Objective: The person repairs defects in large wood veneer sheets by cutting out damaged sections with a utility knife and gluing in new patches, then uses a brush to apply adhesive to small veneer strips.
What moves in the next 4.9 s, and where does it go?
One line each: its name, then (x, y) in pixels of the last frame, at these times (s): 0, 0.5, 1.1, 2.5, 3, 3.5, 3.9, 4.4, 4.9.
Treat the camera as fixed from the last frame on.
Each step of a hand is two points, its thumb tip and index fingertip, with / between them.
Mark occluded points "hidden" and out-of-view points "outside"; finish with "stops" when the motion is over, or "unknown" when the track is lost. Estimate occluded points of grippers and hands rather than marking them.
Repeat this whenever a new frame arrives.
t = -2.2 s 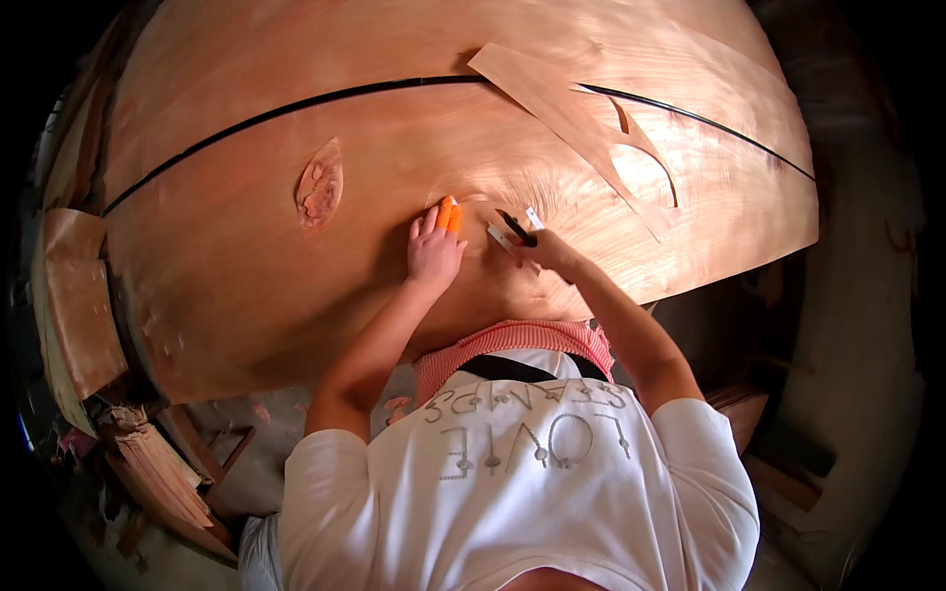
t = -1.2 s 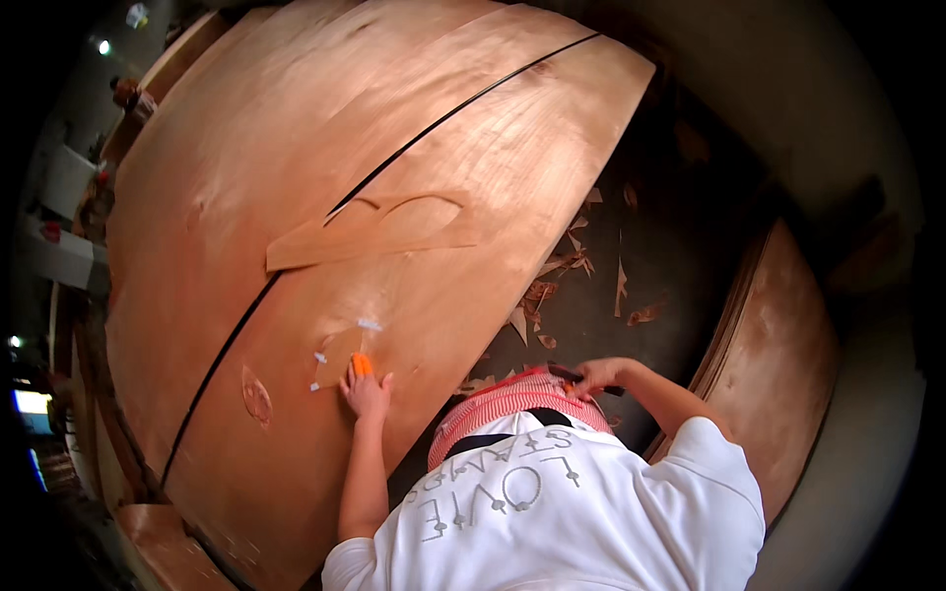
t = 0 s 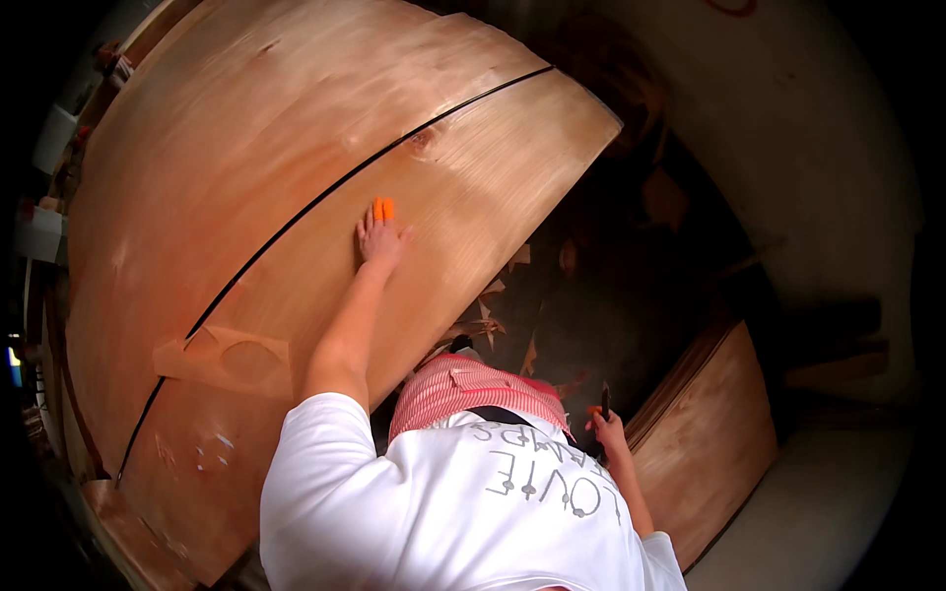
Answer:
black utility knife: (605, 403) (596, 232) (495, 116) (507, 137) (517, 141) (504, 146) (483, 134) (459, 137) (449, 124)
veneer strip with leaf-shaped cutouts: (225, 361) (225, 361) (225, 361) (344, 296) (269, 354) (374, 192) (376, 203) (382, 219) (375, 196)
left hand: (407, 233)/(385, 205) (406, 237)/(381, 208) (389, 232)/(364, 230) (298, 360)/(305, 385) (196, 327)/(186, 325) (429, 176)/(433, 157) (431, 183)/(415, 158) (439, 194)/(419, 171) (432, 157)/(411, 139)
right hand: (593, 414)/(587, 411) (592, 244)/(585, 243) (478, 111)/(474, 115) (491, 131)/(484, 132) (504, 142)/(497, 145) (492, 147)/(486, 154) (475, 143)/(477, 146) (454, 149)/(454, 145) (448, 133)/(455, 131)

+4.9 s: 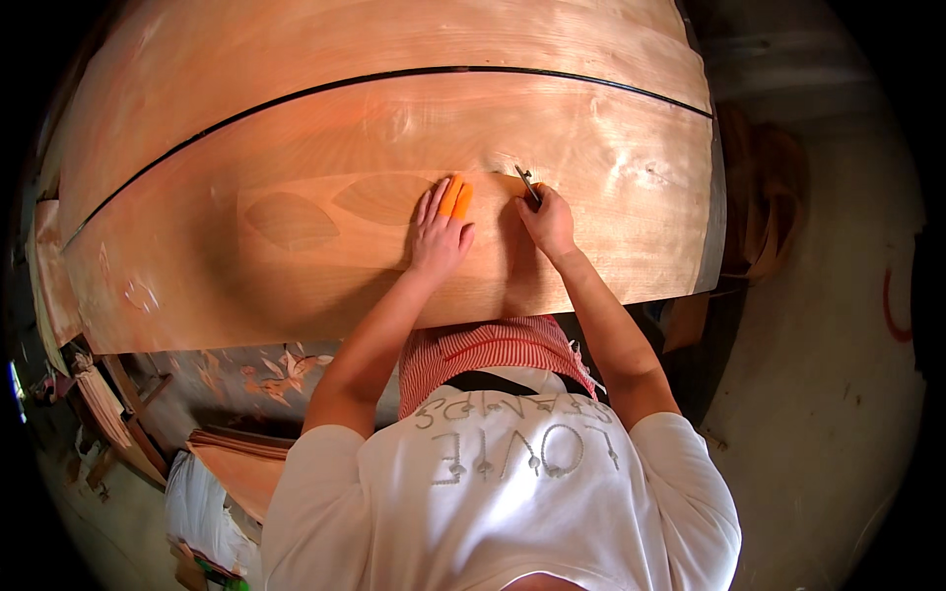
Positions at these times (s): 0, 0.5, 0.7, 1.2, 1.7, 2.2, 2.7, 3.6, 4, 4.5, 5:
black utility knife: (531, 189) (509, 214) (497, 218) (485, 219) (556, 196) (511, 181) (529, 237) (524, 158) (476, 236) (566, 316) (571, 382)
veneer strip with leaf-shaped cutouts: (381, 225) (374, 224) (370, 227) (371, 223) (367, 223) (370, 225) (374, 221) (371, 218) (373, 223) (365, 183) outside
left hand: (474, 226)/(467, 189) (454, 196)/(438, 162) (449, 195)/(435, 161) (458, 194)/(453, 167) (467, 197)/(454, 169) (466, 196)/(455, 170) (476, 199)/(481, 178) (477, 198)/(465, 159) (453, 217)/(439, 164) (325, 152)/(323, 152) (350, 28)/outside
right hand: (519, 201)/(530, 202) (513, 228)/(517, 214) (505, 236)/(502, 223) (501, 243)/(489, 212) (572, 194)/(570, 193) (543, 189)/(523, 182) (535, 253)/(539, 257) (527, 181)/(530, 156) (499, 256)/(490, 229) (550, 323)/(557, 306) (561, 397)/(562, 397)

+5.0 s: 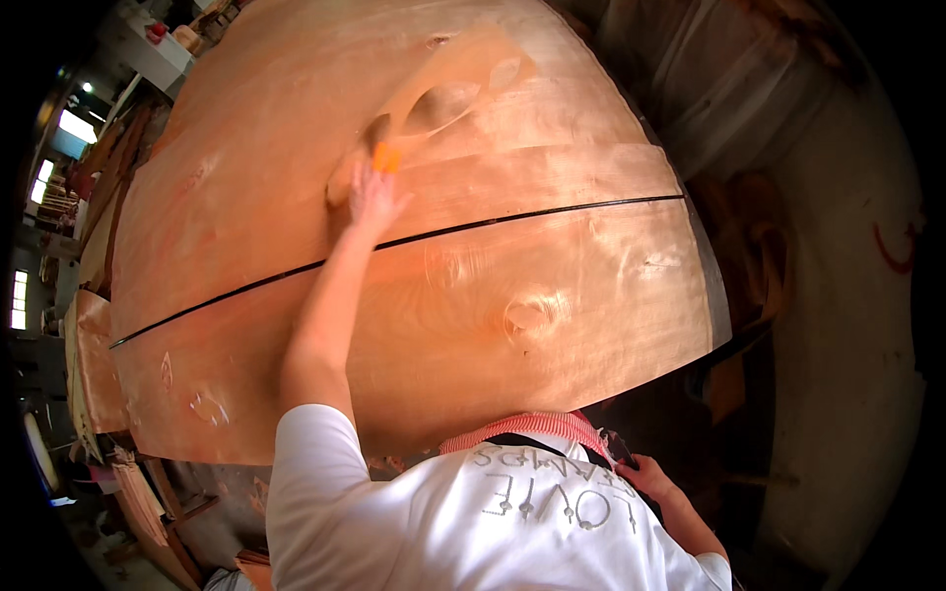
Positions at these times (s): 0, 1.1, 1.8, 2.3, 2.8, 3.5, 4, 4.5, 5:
black utility knife: (625, 455) (565, 331) (580, 321) (551, 323) (532, 312) (558, 334) (591, 347) (581, 351) (565, 354)
veneer strip with leaf-shaped cutouts: (432, 106) (414, 150) stops
white tape strip: hidden (549, 331) (570, 330) (533, 325) (517, 313) stops
right hand: (619, 469)/(620, 470) (553, 340)/(550, 342) (578, 337)/(579, 338) (541, 335)/(539, 335) (522, 323)/(521, 327) (550, 339)/(548, 350) (580, 347)/(574, 356) (570, 354)/(563, 361) (555, 368)/(554, 366)

